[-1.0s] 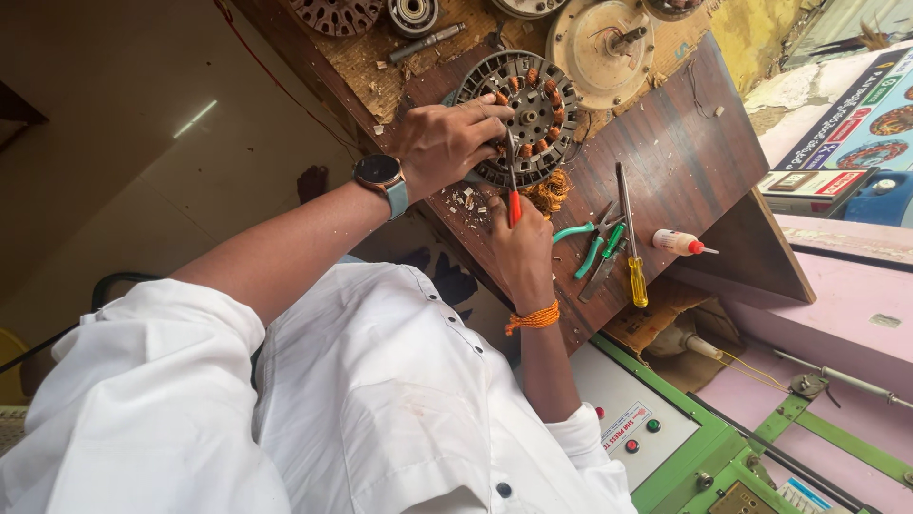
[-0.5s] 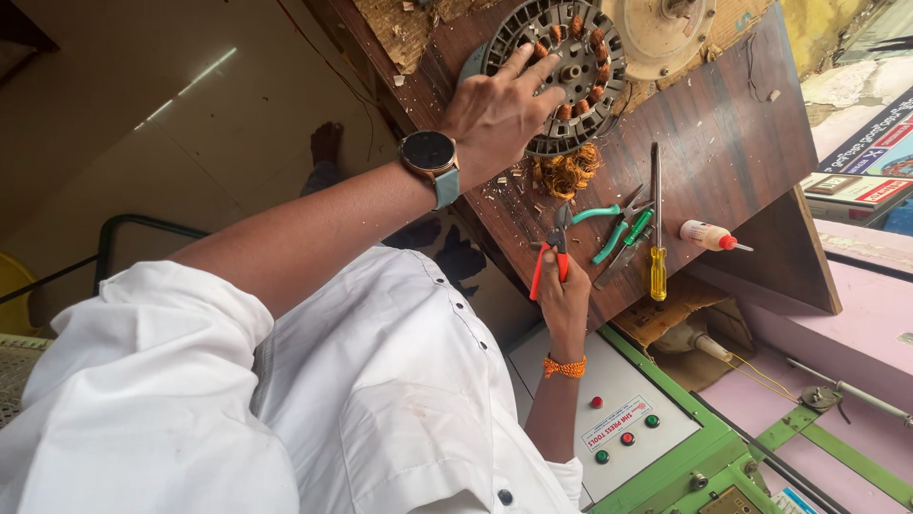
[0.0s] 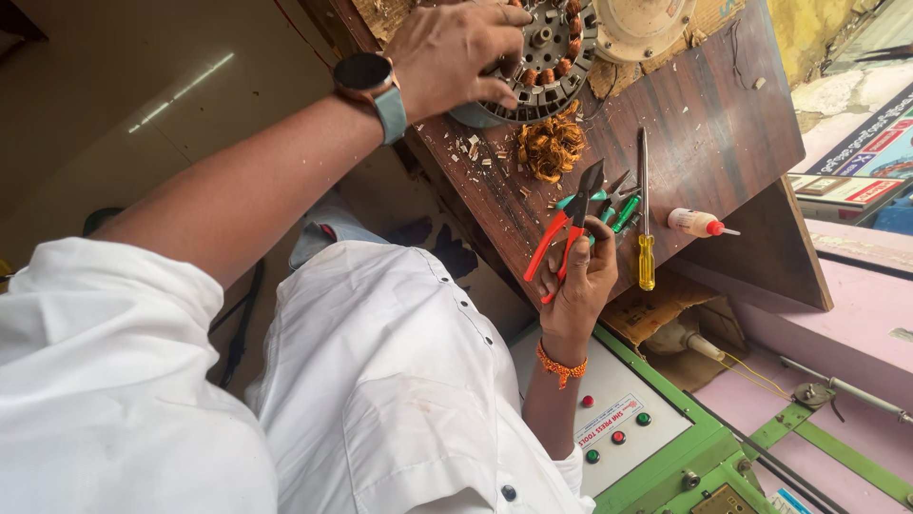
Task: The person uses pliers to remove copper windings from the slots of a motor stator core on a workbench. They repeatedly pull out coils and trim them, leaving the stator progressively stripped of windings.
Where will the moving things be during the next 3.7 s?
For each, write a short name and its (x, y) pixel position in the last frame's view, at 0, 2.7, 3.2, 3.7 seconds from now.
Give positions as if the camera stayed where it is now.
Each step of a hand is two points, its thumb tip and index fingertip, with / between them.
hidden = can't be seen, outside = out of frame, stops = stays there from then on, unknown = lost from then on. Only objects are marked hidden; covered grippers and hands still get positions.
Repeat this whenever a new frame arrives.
red-handled cutting pliers: (573, 221) (520, 120) (514, 129) (516, 140)
right hand: (585, 239)/(575, 222) (543, 150)/(553, 119) (539, 163)/(543, 114) (545, 148)/(539, 125)

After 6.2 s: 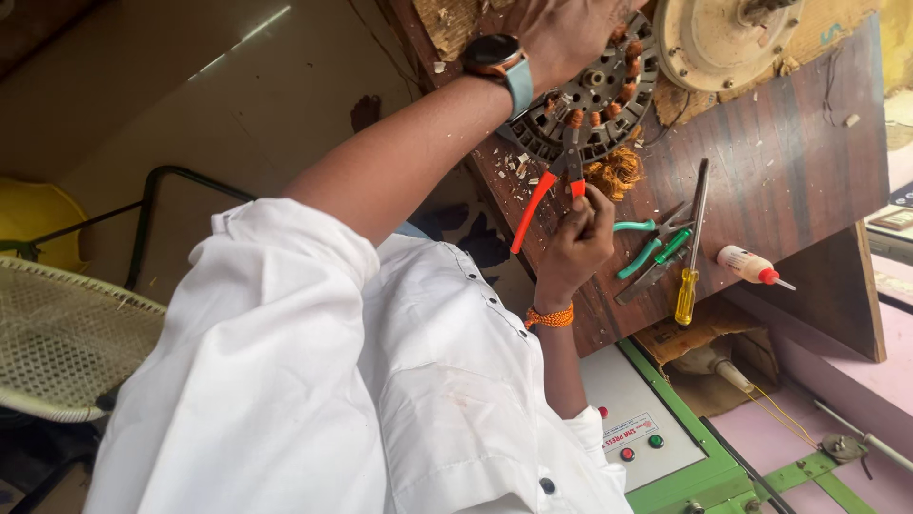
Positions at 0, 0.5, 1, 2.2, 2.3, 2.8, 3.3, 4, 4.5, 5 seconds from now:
red-handled cutting pliers: (562, 177) (560, 191) (565, 192) (668, 238) (688, 240) (645, 213) (564, 177) (557, 172) (564, 161) (557, 168)
round stator with copper windings: hidden (592, 88) (594, 88) (588, 94) (585, 77) (585, 77) (583, 85) (585, 66) (597, 71) (592, 75)
right hand: (574, 191)/(580, 179) (564, 202)/(511, 207) (570, 197)/(523, 224) (682, 283)/(665, 253) (710, 285)/(680, 257) (651, 244)/(659, 214) (586, 213)/(588, 184) (585, 207)/(581, 174) (586, 187)/(603, 156) (575, 192)/(587, 156)

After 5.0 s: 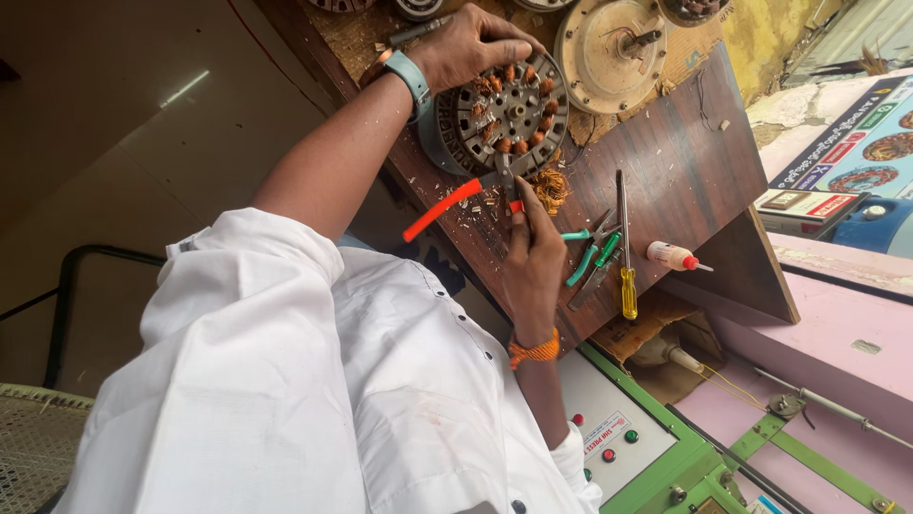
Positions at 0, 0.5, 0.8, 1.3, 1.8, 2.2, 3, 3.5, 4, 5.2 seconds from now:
red-handled cutting pliers: (496, 193) (490, 184) (475, 193) (498, 182) (496, 177) (485, 176) (499, 181) (490, 183) (498, 179) (497, 174)
round stator with copper windings: (512, 110) (508, 102) (497, 116) (499, 99) (499, 99) (499, 99) (509, 81) (507, 83) (503, 80) (522, 92)
left hand: (528, 54)/(536, 49) (529, 48)/(534, 46) (528, 56)/(536, 53) (398, 97)/(393, 89) (489, 267)/(446, 242) (463, 204)/(441, 200) (500, 13)/(478, 25) (521, 7)/(512, 6) (480, 204)/(487, 213) (544, 35)/(554, 31)
right hand: (516, 211)/(520, 179) (511, 208)/(519, 171) (498, 217)/(499, 185) (527, 232)/(525, 182) (513, 196)/(466, 195) (500, 186)/(444, 195) (519, 207)/(514, 190) (503, 201)/(510, 173) (514, 198)/(512, 181) (513, 197)/(538, 165)

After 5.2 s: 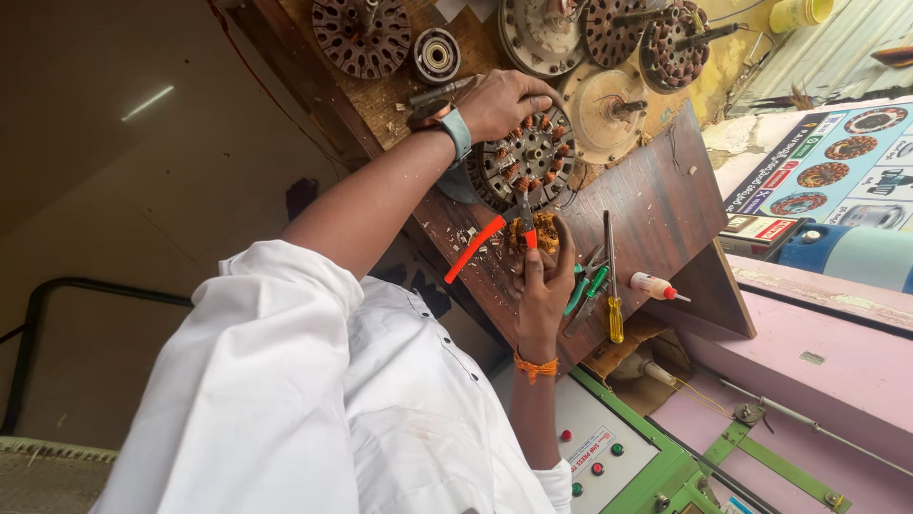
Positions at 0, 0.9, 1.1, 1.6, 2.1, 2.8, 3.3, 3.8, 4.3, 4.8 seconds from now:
red-handled cutting pliers: (515, 227) (506, 228) (507, 235) (537, 269) (611, 275) (563, 260) (517, 251) (509, 235) (503, 224) (505, 236)
round stator with copper windings: (531, 151) (530, 154) (528, 156) (523, 160) (523, 162) (523, 162) (523, 162) (522, 158) (522, 153) (521, 170)
left hand: (551, 104)/(558, 99) (558, 111)/(567, 112) (556, 111)/(565, 112) (551, 121)/(560, 120) (587, 264)/(594, 268) (500, 222)/(486, 247) (483, 164)/(469, 168) unknown
right hand: (531, 249)/(550, 219) (504, 252)/(477, 219) (508, 242)/(482, 244) (530, 267)/(516, 275) (622, 286)/(611, 267) (582, 284)/(584, 257) (537, 275)/(539, 249) (530, 256)/(526, 233) (519, 239)/(530, 215) (525, 254)/(538, 214)

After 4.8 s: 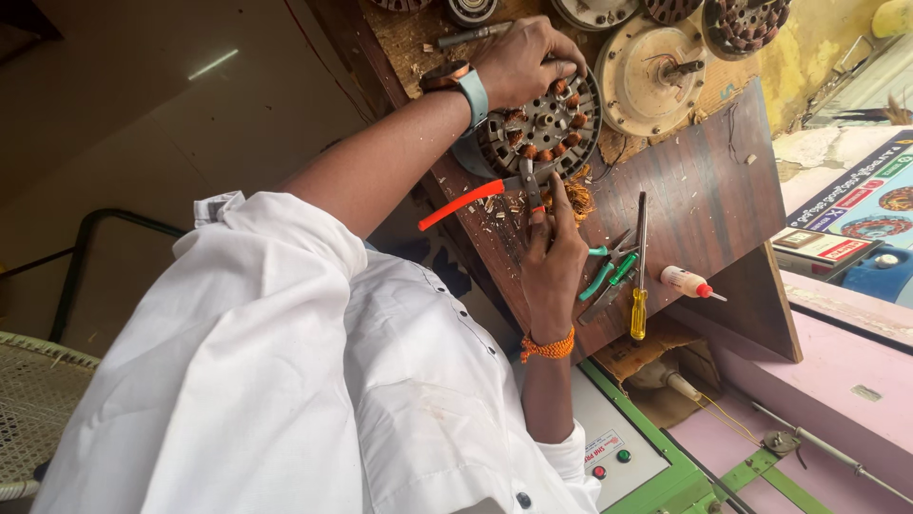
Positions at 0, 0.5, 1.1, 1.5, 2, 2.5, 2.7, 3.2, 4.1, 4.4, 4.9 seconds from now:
red-handled cutting pliers: (519, 193) (512, 199) (508, 191) (513, 175) (503, 177) (497, 183) (503, 186) (517, 171) (591, 212) (537, 187) (523, 183)
round stator with copper windings: (545, 119) (537, 122) (531, 112) (531, 112) (535, 94) (546, 95) (544, 91) (546, 93) (538, 94) (538, 94) (545, 97)
left hand: (572, 63)/(577, 64) (565, 71)/(570, 71) (434, 166)/(429, 160) (453, 249)/(450, 231) (507, 117)/(520, 68) (504, 124)/(534, 89) (509, 120)/(540, 91) (503, 120)/(540, 86) (531, 191)/(528, 233) (468, 89)/(450, 95) (563, 30)/(569, 37)
right hand: (540, 215)/(559, 171) (535, 204)/(549, 164) (535, 241)/(568, 196) (527, 204)/(499, 178) (504, 195)/(461, 185) (489, 192)/(463, 193) (486, 198)/(453, 188) (496, 195)/(498, 212) (607, 244)/(622, 207) (560, 225)/(559, 199) (549, 219)/(543, 197)

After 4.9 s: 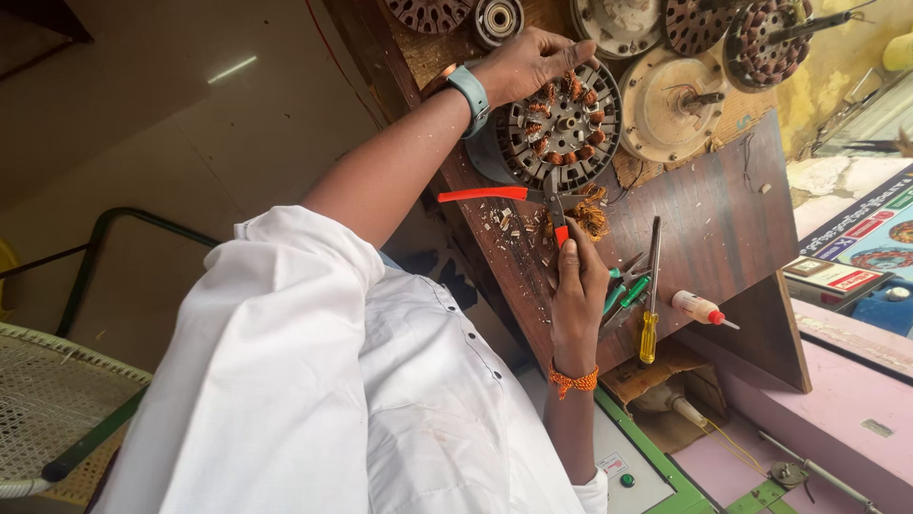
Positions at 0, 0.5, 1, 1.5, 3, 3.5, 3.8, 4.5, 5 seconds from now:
red-handled cutting pliers: (542, 206) (543, 199) (538, 216) (535, 216) (542, 224) (545, 228) (590, 253) (641, 278) (591, 213)
round stator with copper windings: (566, 121) (560, 128) (558, 143) (555, 138) (565, 137) (566, 139) (567, 136) (566, 134) (563, 129)
left hand: (589, 59)/(592, 64) (585, 57)/(582, 69) (586, 81)/(579, 90) (547, 56)/(539, 64) (532, 196)/(550, 165) (530, 194)/(552, 165) (532, 200)/(549, 161) (533, 192)/(538, 162) (534, 186)/(534, 156)
right hand: (568, 242)/(562, 220) (564, 231)/(583, 205) (556, 232)/(570, 193) (561, 239)/(564, 210) (547, 245)/(505, 240) (533, 253)/(509, 242) (572, 252)/(587, 241) (639, 325)/(647, 276) (571, 230)/(604, 187)

